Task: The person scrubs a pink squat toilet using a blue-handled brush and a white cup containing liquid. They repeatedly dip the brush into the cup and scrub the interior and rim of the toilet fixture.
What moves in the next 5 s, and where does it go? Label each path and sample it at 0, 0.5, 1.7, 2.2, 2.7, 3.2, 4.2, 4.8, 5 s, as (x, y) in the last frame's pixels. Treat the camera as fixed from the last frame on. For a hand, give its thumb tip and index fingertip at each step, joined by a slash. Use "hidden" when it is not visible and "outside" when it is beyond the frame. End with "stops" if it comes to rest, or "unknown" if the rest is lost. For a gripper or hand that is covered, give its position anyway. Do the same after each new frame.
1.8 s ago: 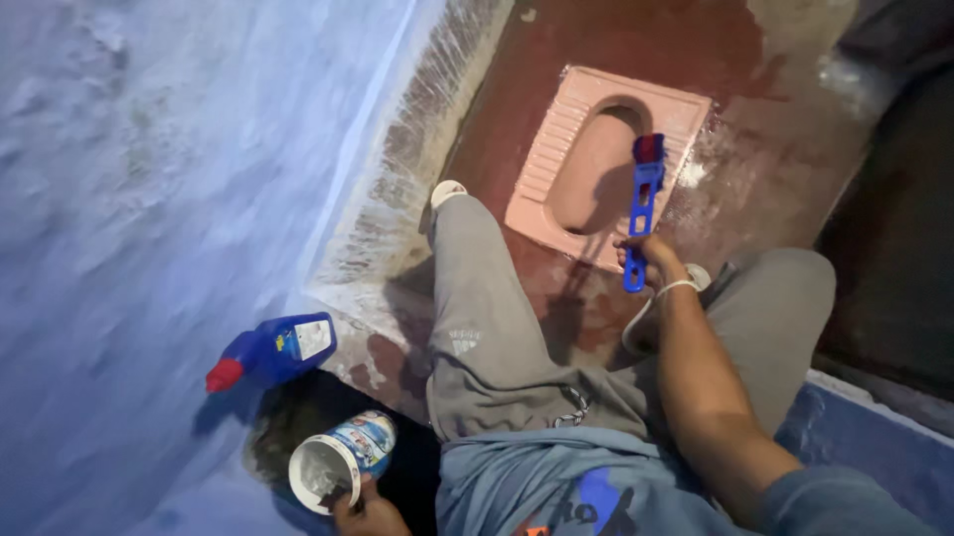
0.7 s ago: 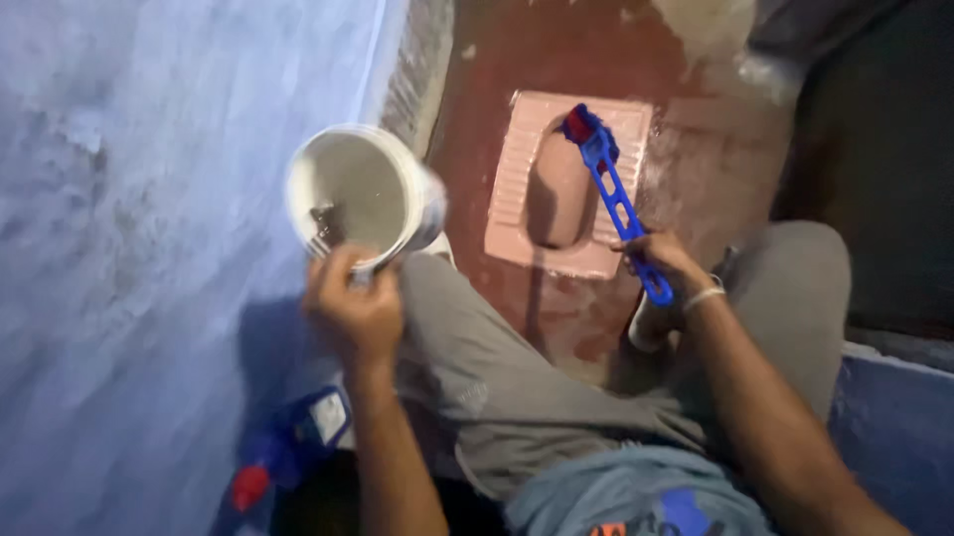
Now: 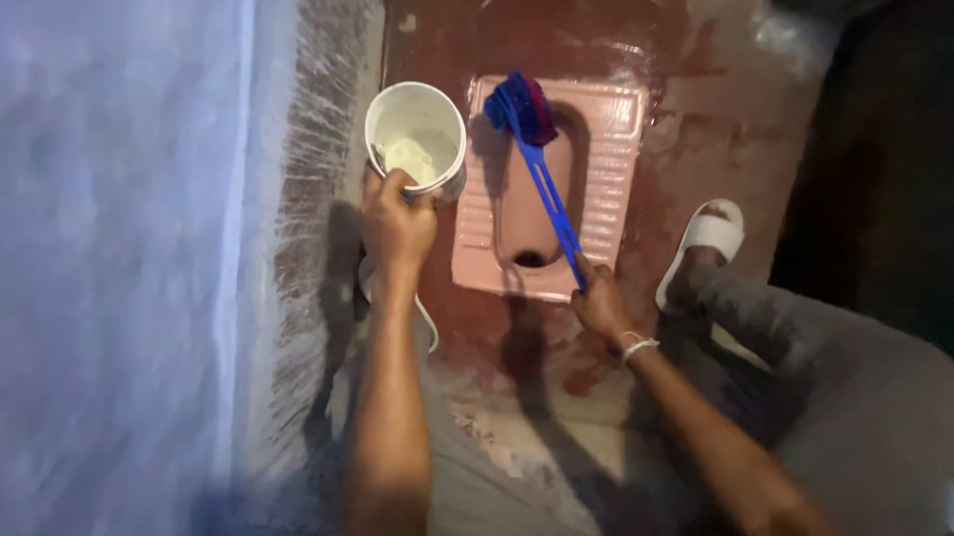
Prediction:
blue-handled toilet brush: (546, 185) (528, 193) (527, 186) (515, 181) (510, 174) (519, 178) (520, 196) (518, 202) (507, 184)
white cup with blue label: (417, 141) (433, 121) (444, 146) (445, 144) (446, 138) (447, 133) (453, 141) (456, 143) (455, 150)
left hand: (432, 183)/(412, 181) (440, 162)/(428, 154) (450, 182)/(435, 165) (453, 177)/(435, 166) (459, 174)/(439, 164) (459, 170)/(439, 163) (463, 176)/(444, 164) stops
right hand: (576, 291)/(577, 244) (553, 291)/(564, 254) (545, 292)/(558, 254) (536, 280)/(551, 239) (535, 267)/(542, 232) (543, 268)/(547, 236) (542, 294)/(548, 261) (540, 299)/(544, 269) (537, 272)/(539, 245)

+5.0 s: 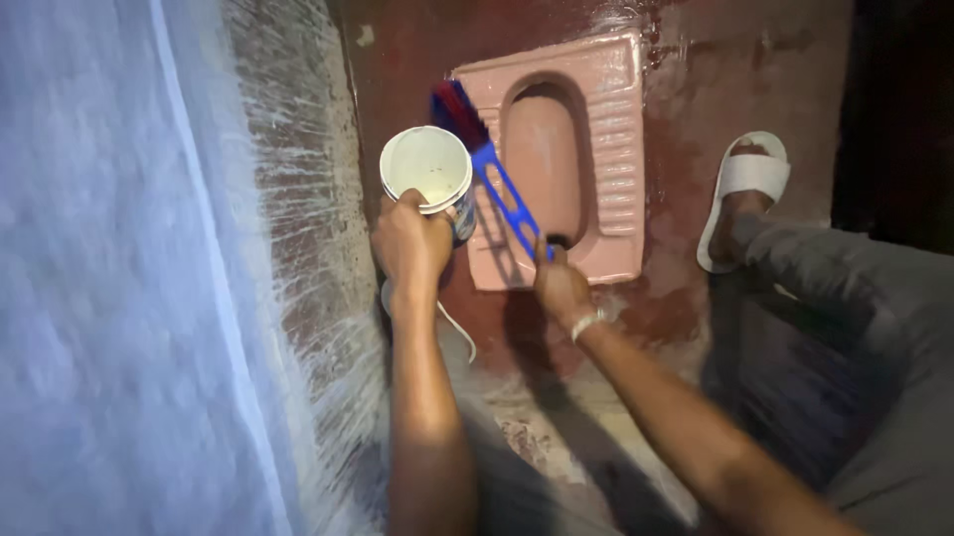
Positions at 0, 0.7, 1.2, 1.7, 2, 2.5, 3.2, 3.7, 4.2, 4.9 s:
blue-handled toilet brush: (496, 179) (496, 144) (512, 211) (521, 222) (509, 188) (519, 226) (513, 202) (516, 242) (541, 292) (546, 288)
white cup with blue label: (428, 177) (422, 174) (421, 176) (418, 178) (417, 205) (420, 221) (425, 222) (432, 225) (430, 229) (433, 234)
left hand: (445, 205)/(422, 198) (444, 209)/(418, 201) (441, 208)/(416, 202) (435, 216)/(417, 212) (431, 250)/(412, 235) (426, 259)/(405, 250) (428, 263)/(414, 251) (430, 265)/(418, 255) (429, 270)/(415, 255) (431, 273)/(417, 259)
right hand: (547, 266)/(544, 236) (544, 236)/(543, 206) (563, 314)/(563, 273) (571, 326)/(568, 288) (562, 288)/(561, 248) (564, 329)/(571, 283) (566, 303)/(569, 266) (571, 337)/(572, 292) (595, 386)/(590, 342) (627, 371)/(613, 332)

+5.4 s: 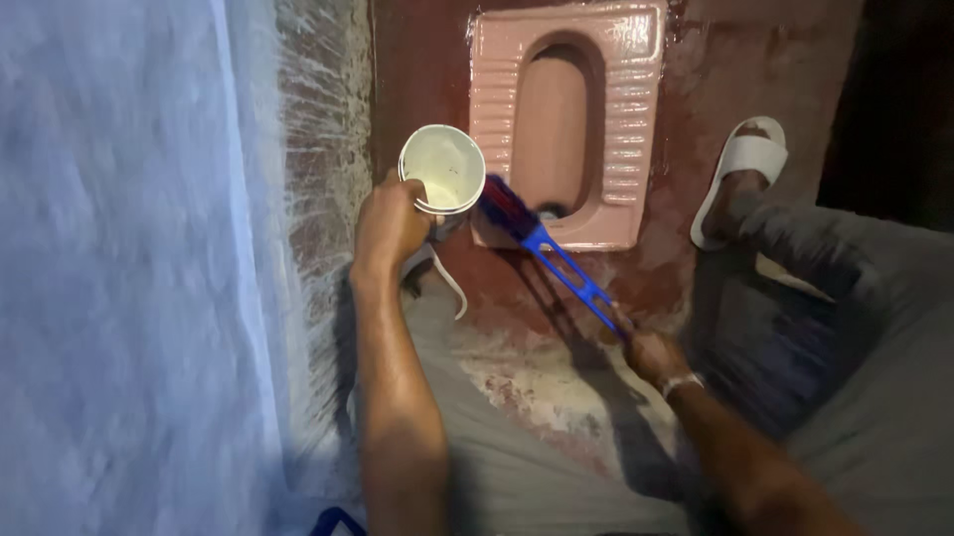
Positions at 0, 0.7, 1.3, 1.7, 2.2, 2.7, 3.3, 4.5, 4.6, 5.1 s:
blue-handled toilet brush: (556, 261) (591, 280) (579, 288) (545, 260) (528, 213) (521, 179) (524, 186) (535, 214) (530, 200) (531, 165)
white cup with blue label: (441, 174) (445, 180) (448, 185) (446, 187) (449, 190) (448, 198) (449, 187) (457, 164) (456, 155) (454, 146)
left hand: (438, 219)/(423, 200) (431, 223)/(427, 202) (433, 224)/(428, 206) (435, 227)/(428, 208) (438, 232)/(430, 209) (439, 234)/(431, 216) (442, 229)/(432, 208) (453, 199)/(442, 183) (455, 195)/(443, 181) (465, 174)/(446, 166)
right hand: (634, 347)/(618, 308) (655, 330)/(657, 291) (634, 348)/(637, 315) (593, 341)/(602, 310) (563, 303)/(584, 286) (560, 260)/(575, 240) (557, 263)/(572, 248) (562, 294)/(578, 278) (561, 288)/(579, 271) (557, 247)/(578, 224)

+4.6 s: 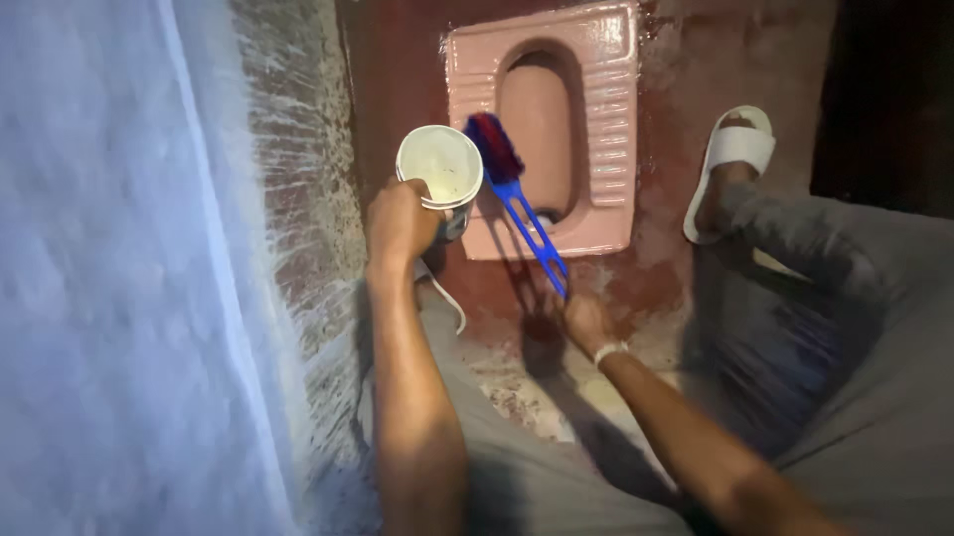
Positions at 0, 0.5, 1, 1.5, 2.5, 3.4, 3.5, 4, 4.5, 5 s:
blue-handled toilet brush: (519, 211) (516, 177) (505, 135) (521, 146) (510, 144) (515, 104) (539, 110) (565, 77) (577, 82) (616, 82)
white cup with blue label: (440, 173) (437, 164) (443, 142) (430, 120) (419, 98) (422, 95) (433, 92) (442, 76) (444, 77) (450, 74)
left hand: (441, 212)/(428, 198) (450, 190)/(430, 184) (461, 167)/(440, 164) (439, 146)/(422, 140) (432, 117)/(403, 109) (440, 119)/(415, 114) (449, 116)/(424, 112) (461, 110)/(438, 105) (462, 106)/(438, 104) (466, 112)/(444, 106)
right hand: (555, 297)/(573, 279) (548, 256)/(567, 233) (539, 218)/(558, 201) (547, 240)/(560, 214) (538, 239)/(558, 201) (563, 197)/(570, 163) (569, 194)/(593, 162) (632, 159)/(632, 134) (639, 171)/(642, 145) (645, 190)/(667, 159)

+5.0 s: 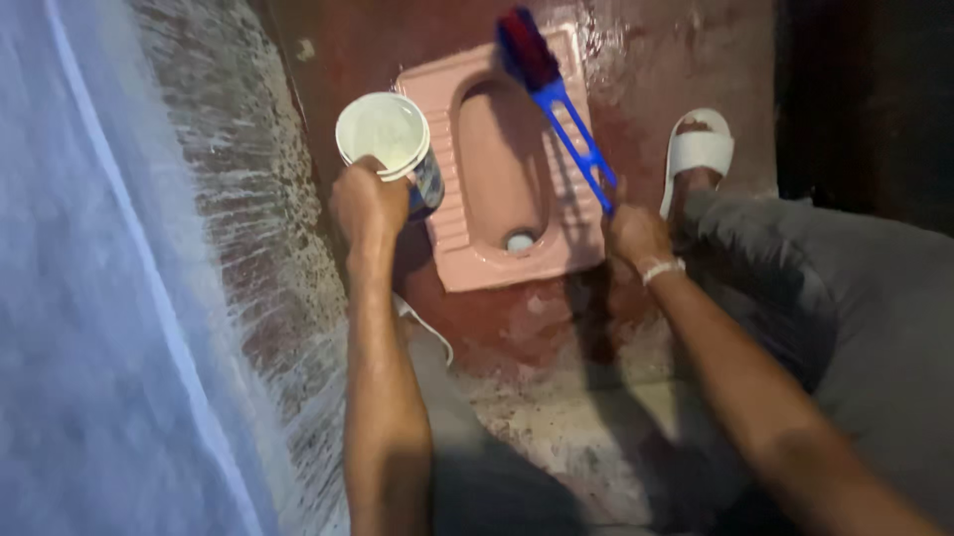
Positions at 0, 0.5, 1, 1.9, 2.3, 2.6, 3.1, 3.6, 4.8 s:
blue-handled toilet brush: (563, 119) (595, 133) (587, 123) (589, 161) (581, 167) (583, 157) (596, 207) (594, 230) (475, 218)
white cup with blue label: (388, 146) (389, 154) (388, 158) (391, 152) (387, 158) (392, 163) (391, 162) (389, 162) (364, 177)
left hand: (409, 179)/(387, 175) (406, 177)/(385, 173) (409, 184)/(387, 181) (412, 181)/(390, 179) (410, 187)/(387, 184) (411, 191)/(390, 189) (412, 188)/(390, 184) (406, 191)/(389, 188) (389, 204)/(365, 204)
right hand: (609, 219)/(627, 184) (617, 229)/(632, 222) (610, 220)/(637, 197) (610, 267)/(637, 235) (610, 272)/(635, 237) (622, 256)/(634, 225) (610, 306)/(640, 272) (616, 335)/(640, 297) (534, 294)/(540, 262)

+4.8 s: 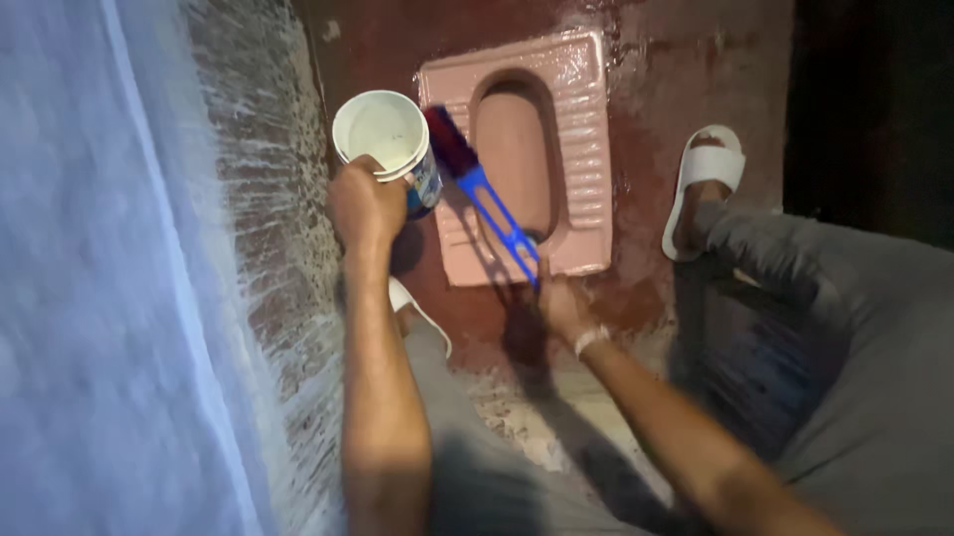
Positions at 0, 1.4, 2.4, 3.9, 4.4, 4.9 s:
blue-handled toilet brush: (486, 201) (496, 208) (503, 249) (559, 305) (572, 308) (594, 289)
white cup with blue label: (385, 146) (367, 160) (357, 188) stops
left hand: (408, 175)/(383, 173) (390, 191)/(366, 191) (378, 208)/(355, 204) stops
right hand: (539, 282)/(547, 251) (538, 301)/(554, 267) (562, 337)/(574, 294) (644, 371)/(639, 345) (648, 381)/(653, 376) (651, 364)/(661, 347)

